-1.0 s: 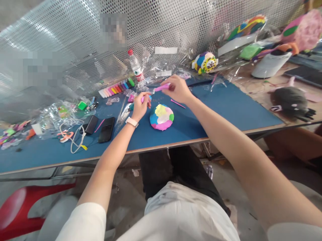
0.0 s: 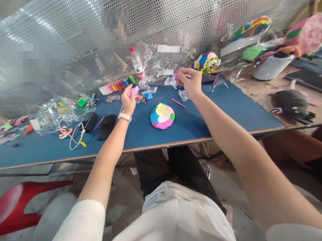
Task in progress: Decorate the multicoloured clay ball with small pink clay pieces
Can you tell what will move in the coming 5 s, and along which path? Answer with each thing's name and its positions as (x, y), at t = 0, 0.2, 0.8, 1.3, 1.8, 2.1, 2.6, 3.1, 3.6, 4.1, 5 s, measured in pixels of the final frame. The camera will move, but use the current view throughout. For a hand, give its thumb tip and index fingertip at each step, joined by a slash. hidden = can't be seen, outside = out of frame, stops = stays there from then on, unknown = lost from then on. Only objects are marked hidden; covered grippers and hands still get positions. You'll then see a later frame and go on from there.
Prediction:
pink clay lump: (133, 92) (144, 98) (150, 97) (150, 97) (149, 99) (148, 99) (147, 98) (149, 99) (149, 99) (148, 99) (143, 97)
left hand: (136, 88)/(136, 88) (146, 92)/(149, 95) (152, 97)/(152, 95) (155, 95)/(155, 97) (155, 94)/(155, 100) (157, 96)/(155, 96) (154, 94)/(156, 92) (158, 95)/(159, 94) (158, 94)/(159, 97) (157, 95)/(157, 97) (150, 91)/(151, 93)

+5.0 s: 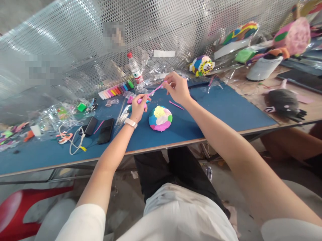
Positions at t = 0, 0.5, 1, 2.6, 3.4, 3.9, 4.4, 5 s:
pink clay lump: (141, 100) (147, 103) (147, 101) hidden hidden (148, 108) stops
small pink clay piece: hidden hidden (165, 83) (161, 99) (158, 99) (161, 97) (160, 104) (159, 103)
left hand: (148, 95)/(148, 97) (152, 97)/(154, 104) (152, 97)/(153, 103) (115, 123)/(105, 126) (117, 123)/(107, 126) (152, 103)/(154, 103) (156, 107)/(157, 107) (155, 108)/(157, 107)
right hand: (161, 84)/(162, 81) (154, 101)/(154, 99) (158, 88)/(159, 86) (159, 101)/(159, 101) (155, 101)/(155, 102) (160, 99)/(158, 98) (158, 105)/(156, 104) (158, 104)/(155, 105)

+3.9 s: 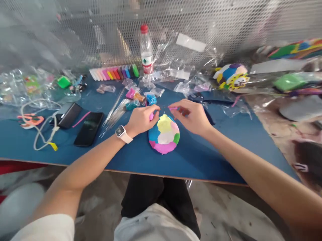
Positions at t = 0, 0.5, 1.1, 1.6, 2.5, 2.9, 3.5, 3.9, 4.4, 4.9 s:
pink clay lump: (151, 116) (154, 121) (153, 119) (151, 120) (152, 122) (150, 120) (151, 114) (151, 110) (152, 110) (152, 114)
small pink clay piece: (173, 108) (169, 117) (169, 117) (170, 119) (171, 118) (172, 119) (173, 117) stops
left hand: (159, 112)/(161, 111) (163, 120)/(164, 118) (161, 120)/(163, 118) (160, 117)/(162, 115) (162, 120)/(163, 120) (162, 115)/(162, 121) (155, 113)/(160, 115) (154, 110)/(159, 111) (159, 111)/(158, 108) (159, 115)/(159, 116)
right hand: (172, 110)/(168, 108) (166, 118)/(165, 115) (168, 119)/(163, 117) (166, 123)/(166, 119) (171, 117)/(169, 118) (170, 121)/(166, 120) (172, 118)/(169, 118) (174, 116)/(171, 115) (174, 116)/(171, 114) (174, 118)/(171, 116)

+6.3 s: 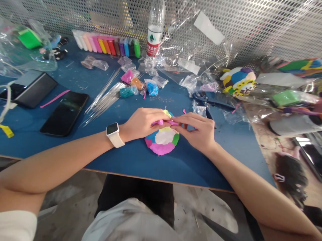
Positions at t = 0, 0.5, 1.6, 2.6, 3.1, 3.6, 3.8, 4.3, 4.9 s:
pink clay lump: (159, 123) (158, 122) (157, 119) (161, 130) (154, 113) (153, 113) (153, 114) stops
small pink clay piece: (173, 123) (175, 122) (173, 121) hidden hidden (170, 116) (168, 117) (167, 117) (167, 120)
left hand: (170, 125)/(171, 123) (173, 125)/(173, 122) (172, 123)/(172, 120) (167, 134)/(168, 131) (169, 116)/(168, 113) (169, 117)/(167, 114) (168, 120)/(166, 116) (168, 122)/(168, 115) (169, 125)/(169, 120)

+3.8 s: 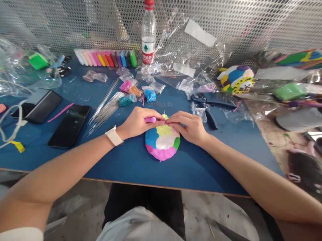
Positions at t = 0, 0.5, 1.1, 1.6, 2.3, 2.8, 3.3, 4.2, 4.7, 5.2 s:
pink clay lump: (151, 120) (151, 120) (152, 122) (152, 122) (157, 128) (148, 122) stops
small pink clay piece: (167, 122) (165, 122) (166, 125) (167, 125) (171, 126) (173, 119) (174, 113) (169, 123) stops
left hand: (166, 125)/(165, 121) (167, 128)/(167, 120) (167, 130)/(168, 125) (167, 127)/(168, 124) (164, 127)/(172, 126) (162, 118)/(163, 117) (169, 124)/(149, 129) (170, 125)/(166, 120) stops
right hand: (169, 123)/(165, 124) (169, 122)/(169, 122) (167, 129)/(169, 124) (169, 127)/(169, 123) (166, 129)/(167, 126) (182, 107)/(180, 112) (174, 116)/(169, 111) (167, 128)/(170, 125) (171, 122)/(169, 122) (169, 124)/(170, 123)

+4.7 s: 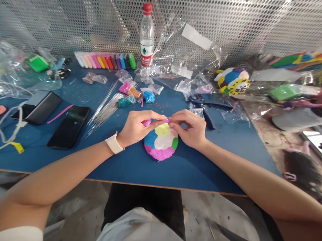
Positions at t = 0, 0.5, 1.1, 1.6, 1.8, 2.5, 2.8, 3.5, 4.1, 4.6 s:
pink clay lump: (147, 123) (148, 123) (149, 124) (151, 126) (151, 126) (151, 128) (151, 129) (149, 124) stops
small pink clay piece: (167, 121) (167, 122) (168, 124) hidden hidden hidden hidden (167, 129) (168, 129) (169, 114)
left hand: (166, 123)/(166, 121) (166, 124)/(166, 121) (168, 127)/(166, 124) (170, 132)/(168, 129) (171, 134)/(166, 131) (171, 136)/(166, 131) (171, 137)/(167, 132) (170, 130)/(166, 127) (169, 131)/(164, 130) (158, 124)/(153, 121)
right hand: (169, 122)/(167, 122) (167, 124)/(168, 123) (167, 126)/(165, 123) (167, 127)/(163, 127) (168, 128)/(163, 129) (165, 131)/(162, 130) (165, 129)/(163, 131) (165, 129)/(164, 126) (166, 130)/(161, 127) (170, 115)/(166, 114)

